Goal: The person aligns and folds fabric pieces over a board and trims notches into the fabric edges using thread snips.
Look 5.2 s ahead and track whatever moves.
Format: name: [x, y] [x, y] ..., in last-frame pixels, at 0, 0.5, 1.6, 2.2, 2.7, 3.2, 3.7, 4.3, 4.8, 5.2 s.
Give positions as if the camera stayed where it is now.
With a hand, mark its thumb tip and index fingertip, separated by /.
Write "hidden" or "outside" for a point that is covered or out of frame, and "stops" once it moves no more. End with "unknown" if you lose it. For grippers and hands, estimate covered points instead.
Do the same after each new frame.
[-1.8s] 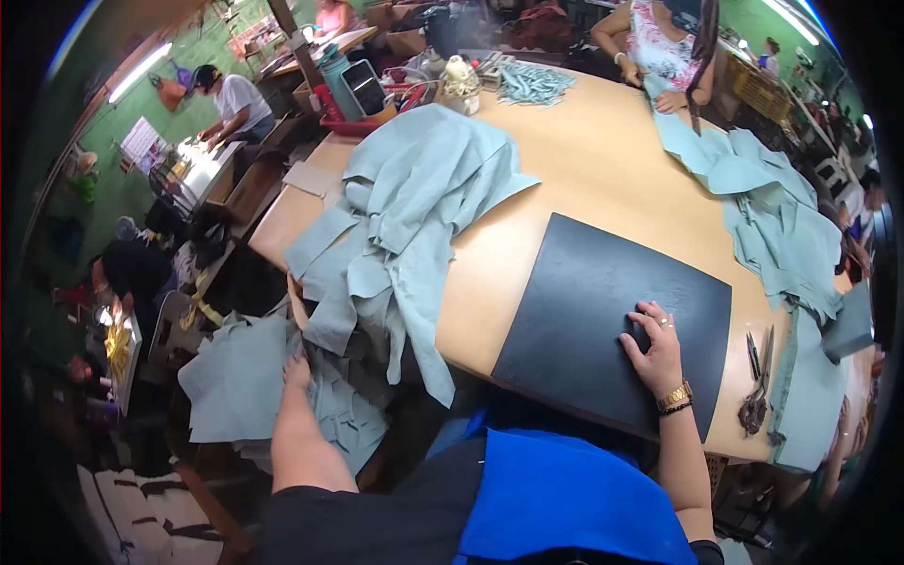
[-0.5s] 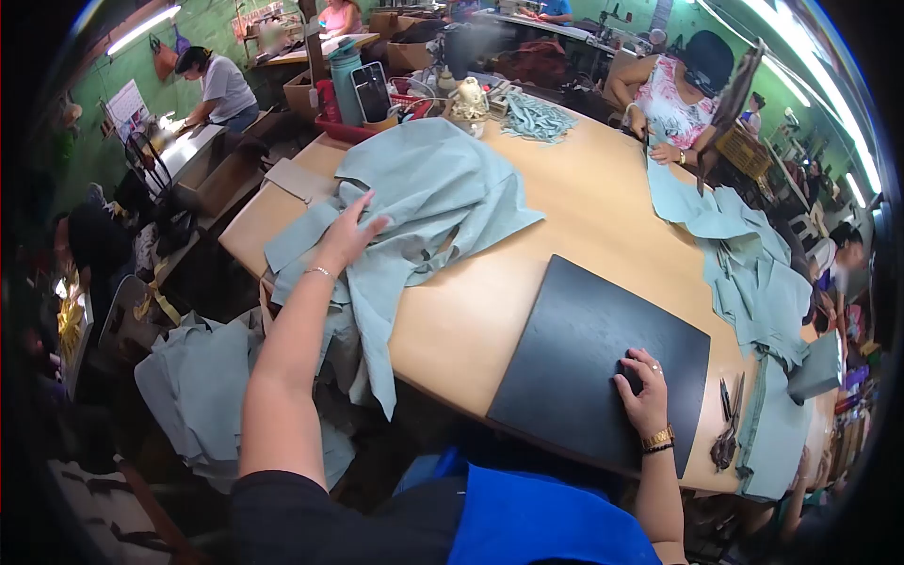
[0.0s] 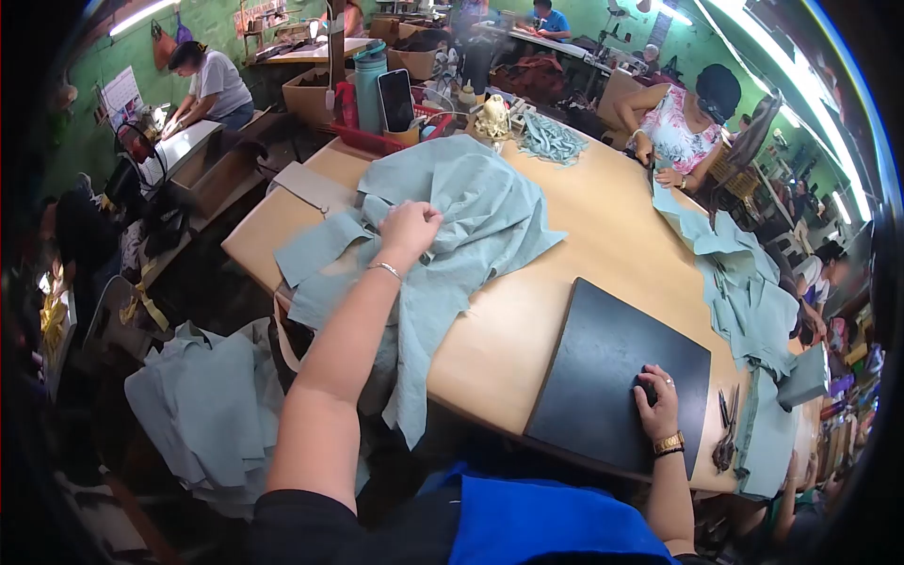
pale green fabric piece: [459, 233] [509, 248] [700, 369] [668, 391] [724, 402] [658, 366] [679, 369] [685, 357] [681, 353] [677, 338]
small black thread snips: [723, 410] [723, 410] [723, 410] [723, 410] [725, 404] [728, 399] [730, 393] [700, 381] [716, 374] [700, 375]
left hand: [440, 221]/[433, 216] [529, 291]/[541, 283] [611, 409]/[623, 338] [546, 393]/[552, 382] [502, 351]/[499, 310] [581, 325]/[568, 312] [585, 335]/[583, 333] [562, 333]/[575, 336] [575, 352]/[564, 333] [682, 390]/[688, 379]
right hand: [638, 391]/[643, 379] [596, 344]/[606, 323] [738, 394]/[745, 387] [688, 404]/[718, 374] [744, 417]/[740, 397] [722, 388]/[729, 378] [731, 395]/[735, 390] [695, 382]/[703, 380] [712, 373]/[716, 371] [694, 376]/[702, 374]

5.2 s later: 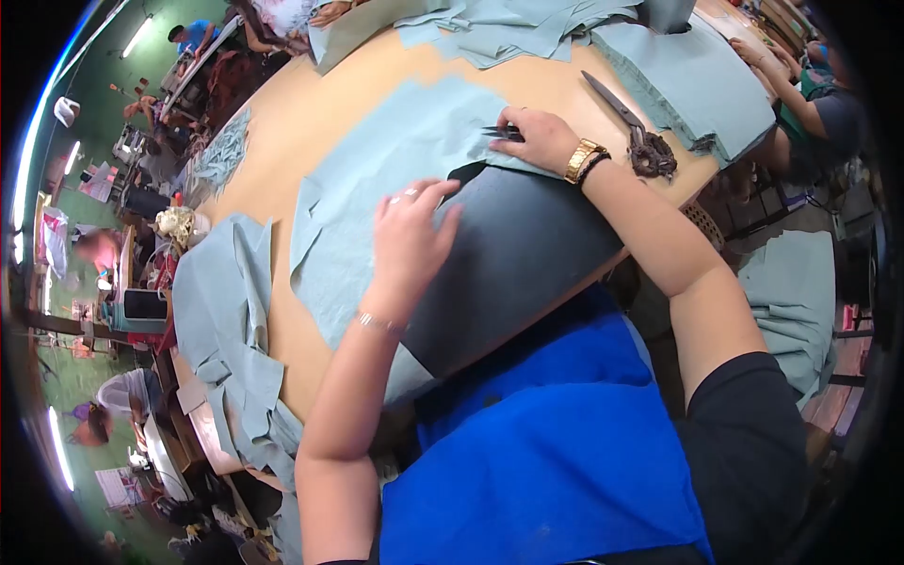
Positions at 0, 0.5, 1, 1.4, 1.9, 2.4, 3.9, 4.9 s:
small black thread snips: [504, 133] [501, 132] [499, 128] [497, 129] [497, 128] [497, 121] [408, 260] [415, 267]
left hand: [456, 208]/[452, 189] [486, 165]/[481, 167] [490, 170]/[486, 164] [489, 174]/[487, 172] [502, 188]/[495, 179] [504, 269]/[498, 241] [360, 325]/[327, 302] [357, 327]/[323, 303]
right hand: [493, 147]/[505, 129] [495, 146]/[506, 123] [495, 146]/[507, 124] [493, 147]/[505, 124] [494, 146]/[506, 124] [491, 136]/[504, 115] [391, 242]/[382, 272] [398, 250]/[393, 281]

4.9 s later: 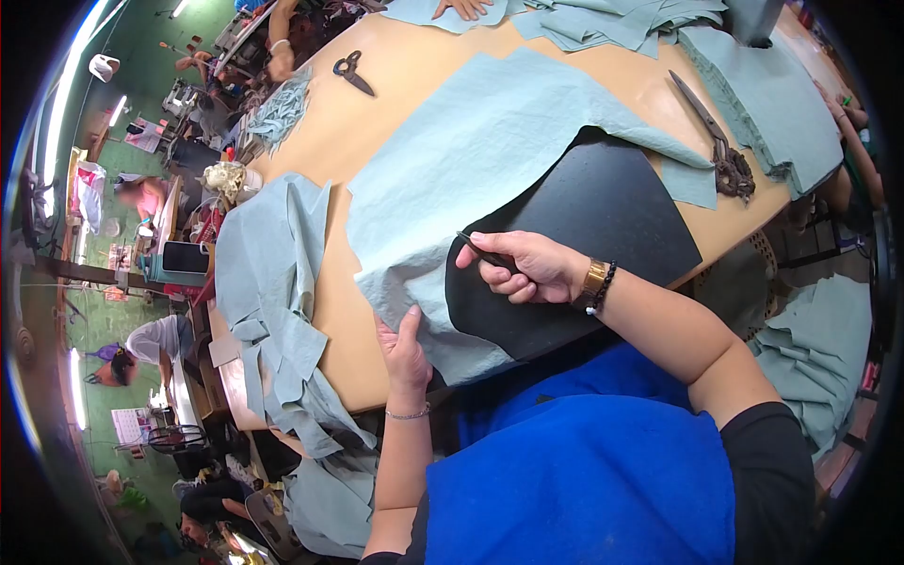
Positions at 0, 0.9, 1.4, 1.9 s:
pale green fabric piece: [459, 167] [465, 166] [462, 178] [429, 194]
small black thread snips: [484, 253] [500, 254] [484, 247] [611, 178]
left hand: [415, 309]/[380, 278] [432, 332]/[403, 302] [419, 247]/[417, 229] [519, 215]/[508, 193]
right hand: [473, 235]/[462, 267] [489, 244]/[487, 271] [484, 275]/[478, 239] [620, 184]/[612, 167]

